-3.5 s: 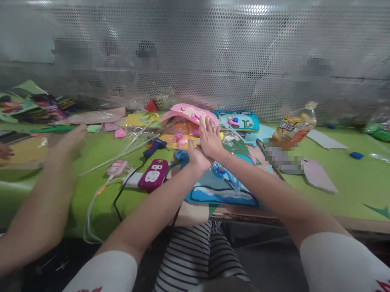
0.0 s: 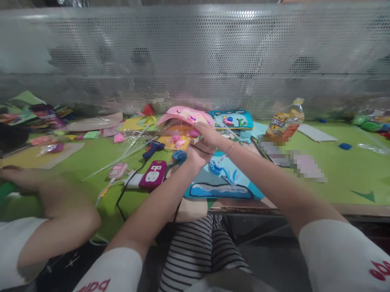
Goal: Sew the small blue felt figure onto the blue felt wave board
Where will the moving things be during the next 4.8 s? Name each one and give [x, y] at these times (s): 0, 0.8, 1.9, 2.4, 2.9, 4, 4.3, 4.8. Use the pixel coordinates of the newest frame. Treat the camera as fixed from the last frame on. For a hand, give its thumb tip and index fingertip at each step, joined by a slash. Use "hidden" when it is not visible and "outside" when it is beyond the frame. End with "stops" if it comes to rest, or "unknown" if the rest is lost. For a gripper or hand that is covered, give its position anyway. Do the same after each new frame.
thin black strand: [202, 149] [224, 145] [225, 153] [228, 153] [224, 156] [225, 156] stops
left hand: [194, 137]/[207, 132] [214, 134]/[229, 143] [224, 152]/[223, 158] [227, 155]/[226, 156] [225, 158]/[222, 157] stops

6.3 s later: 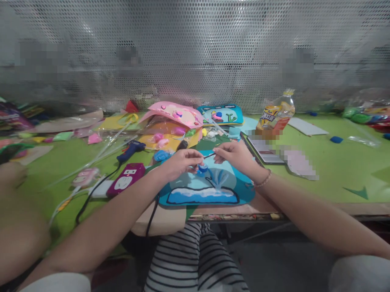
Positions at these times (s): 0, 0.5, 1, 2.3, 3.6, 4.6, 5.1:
thin black strand: [209, 155] [207, 154] [209, 155] [206, 156] [205, 157] [204, 167] [208, 164]
left hand: [205, 160]/[202, 159] [203, 160]/[201, 158] [203, 159]/[200, 158] [201, 156]/[199, 157] [207, 158]/[202, 160] [207, 155]/[209, 165] [208, 163]/[204, 169]
right hand: [212, 150]/[216, 158] [211, 153]/[213, 156] [212, 148]/[218, 161] [211, 152]/[214, 157] [211, 161]/[209, 157] [207, 162]/[207, 164] [209, 158]/[214, 168]

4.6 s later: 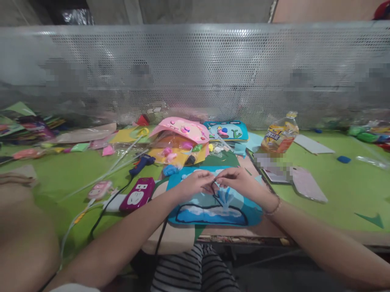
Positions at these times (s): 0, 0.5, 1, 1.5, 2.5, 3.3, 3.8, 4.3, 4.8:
thin black strand: [213, 186] [217, 183] [217, 184] [220, 183] [211, 188] [216, 182] [218, 182] [218, 178] [217, 178]
left hand: [217, 175]/[218, 184] [217, 182]/[214, 187] [221, 183]/[214, 184] [221, 184]/[222, 186] [221, 185]/[219, 188] [220, 184]/[215, 182] [219, 183]/[215, 184] [219, 177]/[216, 181] [216, 174]/[212, 175]
right hand: [217, 181]/[216, 183] [218, 177]/[223, 187] [218, 181]/[217, 181] [218, 178]/[225, 188] [219, 183]/[219, 187] [220, 183]/[217, 182] [219, 180]/[225, 190] [221, 180]/[219, 181] [222, 179]/[221, 180]

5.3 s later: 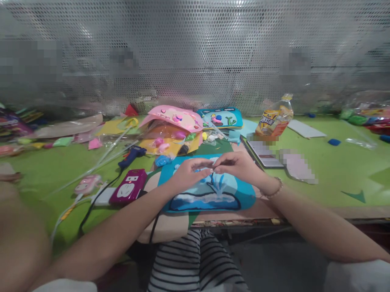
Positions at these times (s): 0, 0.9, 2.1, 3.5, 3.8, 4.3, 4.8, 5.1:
thin black strand: [213, 170] [214, 172] [213, 165] [211, 170] [210, 171] [207, 176] [215, 168] [215, 170]
left hand: [214, 170]/[214, 165] [215, 174]/[213, 175] [212, 167]/[207, 170] [213, 170]/[211, 173] [214, 170]/[211, 174] [213, 172]/[213, 177] [213, 170]/[214, 172] [207, 163]/[208, 166]
right hand: [214, 170]/[215, 169] [216, 169]/[218, 174] [217, 163]/[219, 171] [213, 170]/[213, 172] [213, 170]/[214, 172] [214, 169]/[213, 170] [220, 160]/[220, 160] [219, 162]/[218, 161]

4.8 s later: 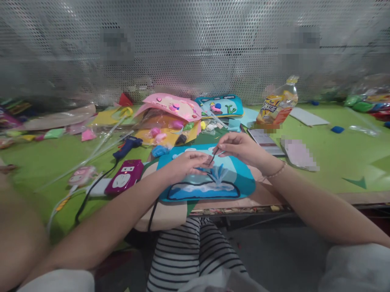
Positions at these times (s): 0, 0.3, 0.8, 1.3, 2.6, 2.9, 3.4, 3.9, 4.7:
left hand: [211, 159]/[212, 161] [205, 153]/[206, 155] [205, 154]/[206, 157] [207, 168]/[203, 176] [206, 168]/[205, 174] [206, 172]/[210, 175] [203, 175]/[214, 171] [202, 176]/[212, 172] [200, 176]/[209, 169]
right hand: [218, 148]/[218, 149] [217, 151]/[216, 150] [215, 153]/[215, 152] [215, 155]/[214, 154] [213, 154]/[213, 153] [212, 152]/[213, 152] [211, 151]/[213, 151] [211, 152]/[212, 151] [211, 154]/[212, 153]

